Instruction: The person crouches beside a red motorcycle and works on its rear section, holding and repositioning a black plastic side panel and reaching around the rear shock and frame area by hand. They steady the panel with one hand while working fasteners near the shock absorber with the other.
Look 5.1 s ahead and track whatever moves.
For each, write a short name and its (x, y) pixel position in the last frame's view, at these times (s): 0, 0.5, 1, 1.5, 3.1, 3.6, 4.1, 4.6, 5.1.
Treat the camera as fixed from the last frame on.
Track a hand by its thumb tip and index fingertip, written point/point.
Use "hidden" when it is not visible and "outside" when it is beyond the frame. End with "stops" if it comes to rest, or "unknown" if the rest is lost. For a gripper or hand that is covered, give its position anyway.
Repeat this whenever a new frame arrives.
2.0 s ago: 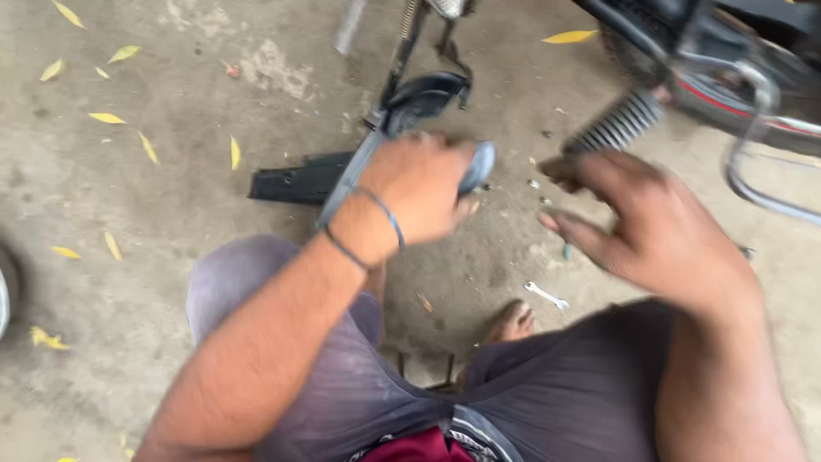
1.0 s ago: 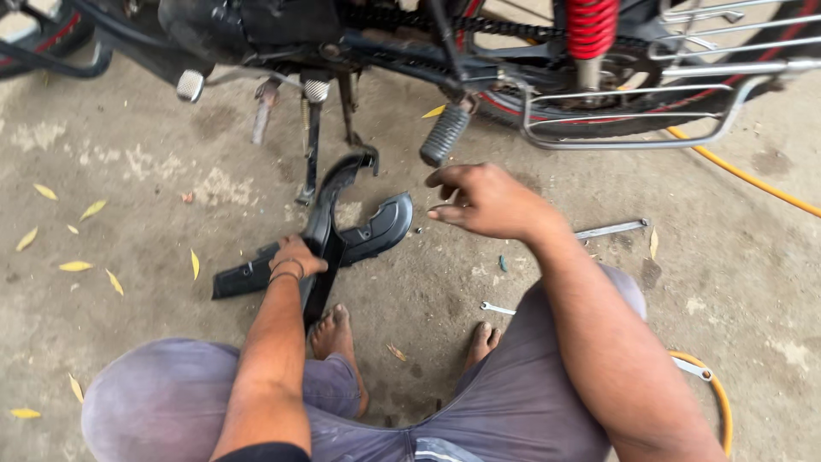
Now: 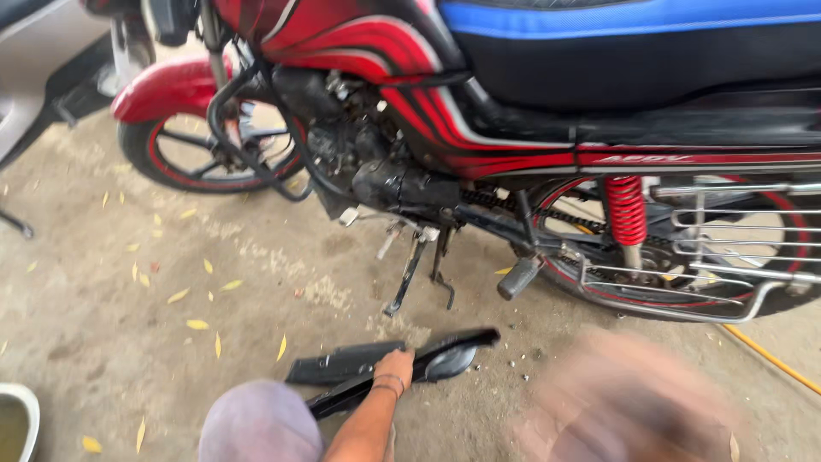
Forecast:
long black plastic chain guard: (404, 367) (383, 326) (453, 297) (600, 271) (432, 313) (536, 349) (620, 352) (690, 381) (659, 349)
left hand: (408, 359)/(411, 356) (422, 351)/(427, 349) (450, 326)/(475, 310) (553, 313)/(605, 293) unknown
right hand: outside/(552, 417) (501, 442)/(422, 404) (491, 339)/(488, 317) (613, 375)/(633, 332) (520, 353)/(531, 318) (594, 392)/(607, 360) (687, 378)/(732, 368) outside/(812, 429) (795, 365)/(742, 343)

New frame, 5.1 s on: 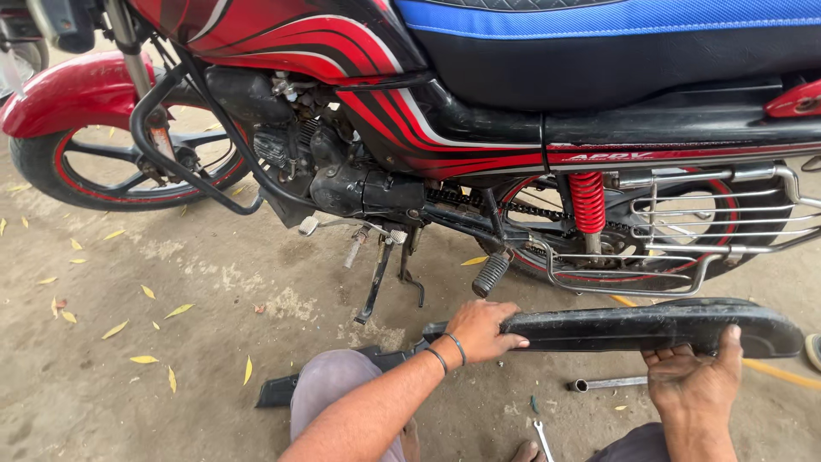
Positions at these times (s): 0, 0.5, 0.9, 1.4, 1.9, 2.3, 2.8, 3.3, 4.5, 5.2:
long black plastic chain guard: (622, 330) (650, 342) (650, 346) (635, 330) (635, 325) (620, 364) (704, 397) (716, 403) (689, 271) (652, 232)
left hand: (527, 344)/(516, 318) (548, 354)/(533, 330) (547, 359)/(536, 332) (545, 349)/(531, 326) (550, 346)/(535, 324) (580, 368)/(575, 347) (615, 380)/(611, 357) (605, 368)/(620, 337) (513, 350)/(513, 329) (487, 252)/(485, 251)
right hand: (739, 330)/(692, 314) (736, 338)/(698, 340) (724, 335)/(704, 339) (739, 372)/(743, 363) unknown

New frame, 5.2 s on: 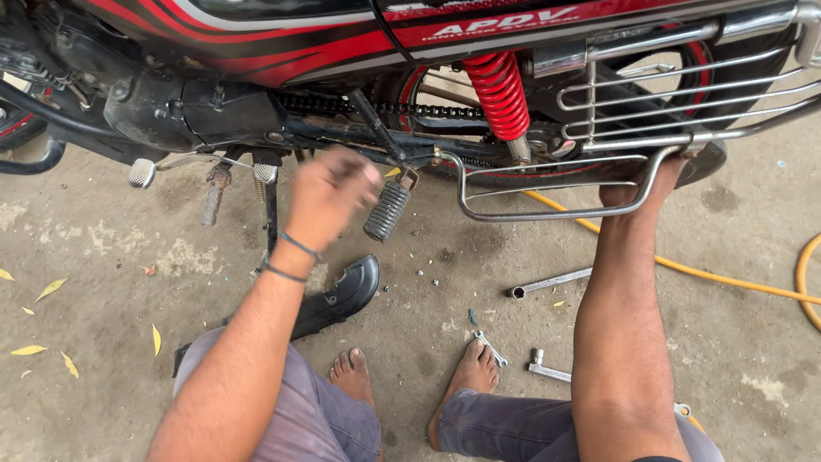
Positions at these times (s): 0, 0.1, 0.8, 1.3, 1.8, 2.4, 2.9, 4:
long black plastic chain guard: (597, 109) (596, 108) (565, 112) (561, 151) (556, 126) (564, 128) (544, 121) (563, 125)
left hand: (375, 177)/(375, 174) (347, 148)/(345, 144) (352, 148)/(345, 114) (363, 146)/(354, 103) (356, 137)/(357, 100) (366, 129)/(373, 103) (372, 126)/(378, 102) (370, 113)/(385, 90)
right hand: (697, 129)/(654, 107) (692, 135)/(651, 112) (692, 142)/(653, 118) (698, 169)/(659, 125) (693, 159)/(654, 128) (711, 159)/(650, 121) (705, 161)/(655, 129) (723, 149)/(666, 121)

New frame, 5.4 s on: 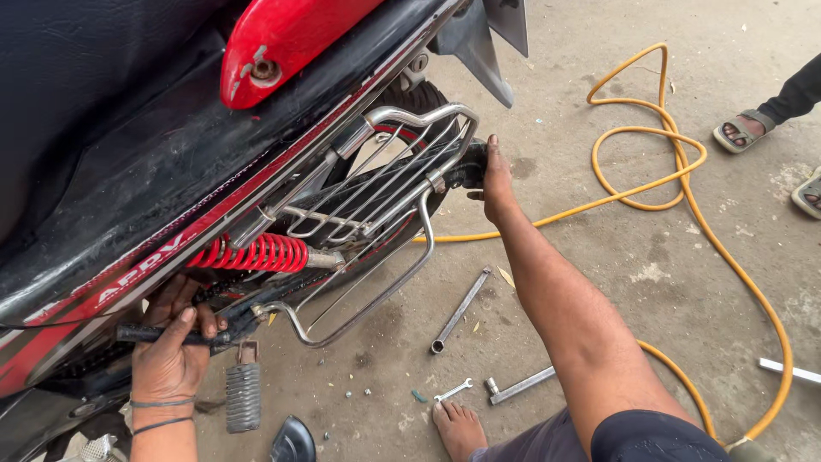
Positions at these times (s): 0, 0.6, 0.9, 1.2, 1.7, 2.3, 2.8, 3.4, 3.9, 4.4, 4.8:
long black plastic chain guard: (340, 218) (343, 215) (341, 218) (337, 228) (327, 231) (329, 228) (276, 238) (283, 235) (279, 247) (276, 248) (275, 257)
left hand: (189, 312)/(186, 274) (195, 315)/(187, 279) (195, 321)/(187, 283) (190, 322)/(179, 299) (167, 315)/(163, 311) (155, 307)/(119, 310) (95, 383)/(99, 343) (167, 350)/(134, 326) (121, 376)/(87, 370) (186, 361)/(92, 355) (151, 366)/(104, 361)
right hand: (494, 137)/(472, 150) (498, 127)/(478, 146) (502, 136)/(476, 142) (496, 133)/(465, 143) (484, 138)/(465, 155) (463, 155)/(449, 148) (460, 135)/(426, 143) (447, 140)/(428, 147) (418, 165)/(409, 176) (411, 170)/(407, 179) (411, 173)/(395, 177)

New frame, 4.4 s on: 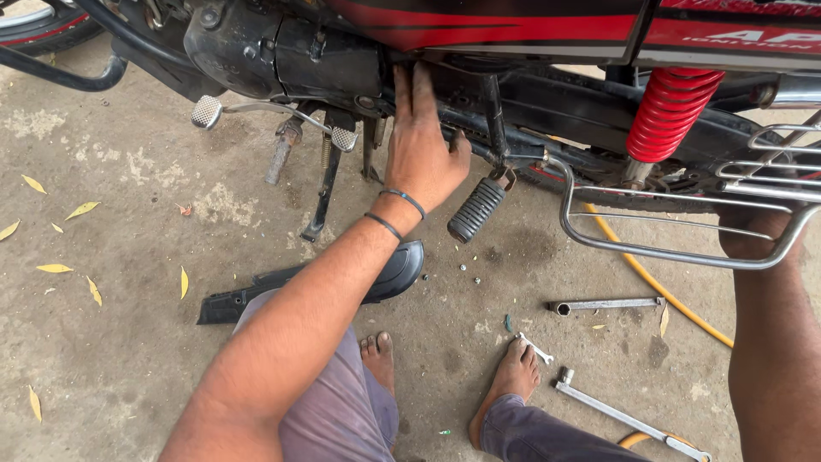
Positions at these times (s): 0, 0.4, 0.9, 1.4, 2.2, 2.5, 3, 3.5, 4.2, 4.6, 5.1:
long black plastic chain guard: (597, 113) (583, 119) (571, 127) (578, 127) (581, 121) (568, 119) (505, 125) (522, 132) (567, 122) (571, 126) (578, 123)
left hand: (460, 138)/(418, 65) (426, 115)/(410, 77) (401, 108)/(392, 79) (401, 119)/(392, 74) (406, 113)/(381, 66) (409, 122)/(392, 82) (363, 93)/(364, 80) (387, 84)/(372, 79) (398, 96)/(396, 75) (418, 126)/(386, 77) (429, 130)/(392, 78)
right hand: (780, 160)/(757, 163) (775, 162)/(747, 150) (782, 161)/(747, 147) (775, 151)/(748, 124) (786, 150)/(759, 131) (760, 158)/(736, 150) (718, 151)/(687, 161) (710, 162)/(701, 155) (786, 152)/(752, 116) (777, 156)/(735, 132) (771, 150)/(725, 135)

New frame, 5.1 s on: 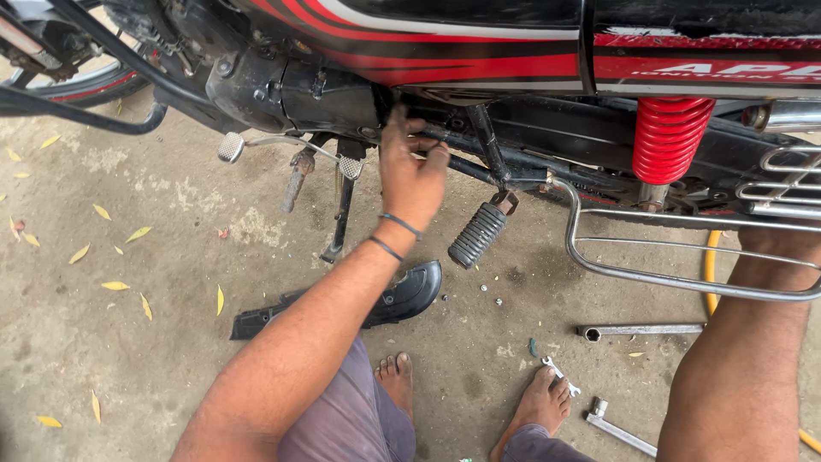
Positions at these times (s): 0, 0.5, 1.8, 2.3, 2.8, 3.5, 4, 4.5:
long black plastic chain guard: (600, 139) (604, 142) (571, 141) (564, 152) (553, 149) (553, 153) (549, 153) (546, 151)
left hand: (442, 152)/(404, 103) (442, 145)/(429, 116) (417, 153)/(412, 107) (422, 155)/(412, 118) (419, 134)/(402, 111) (423, 137)/(408, 130) (420, 133)/(405, 135) (424, 128)/(407, 135)
right hand: outside/(780, 144) outside/(786, 145) (807, 177)/(776, 170) (803, 182)/(773, 179) (786, 186)/(766, 162) (731, 177)/(787, 166) (757, 178)/(755, 171) (772, 182)/(772, 171)

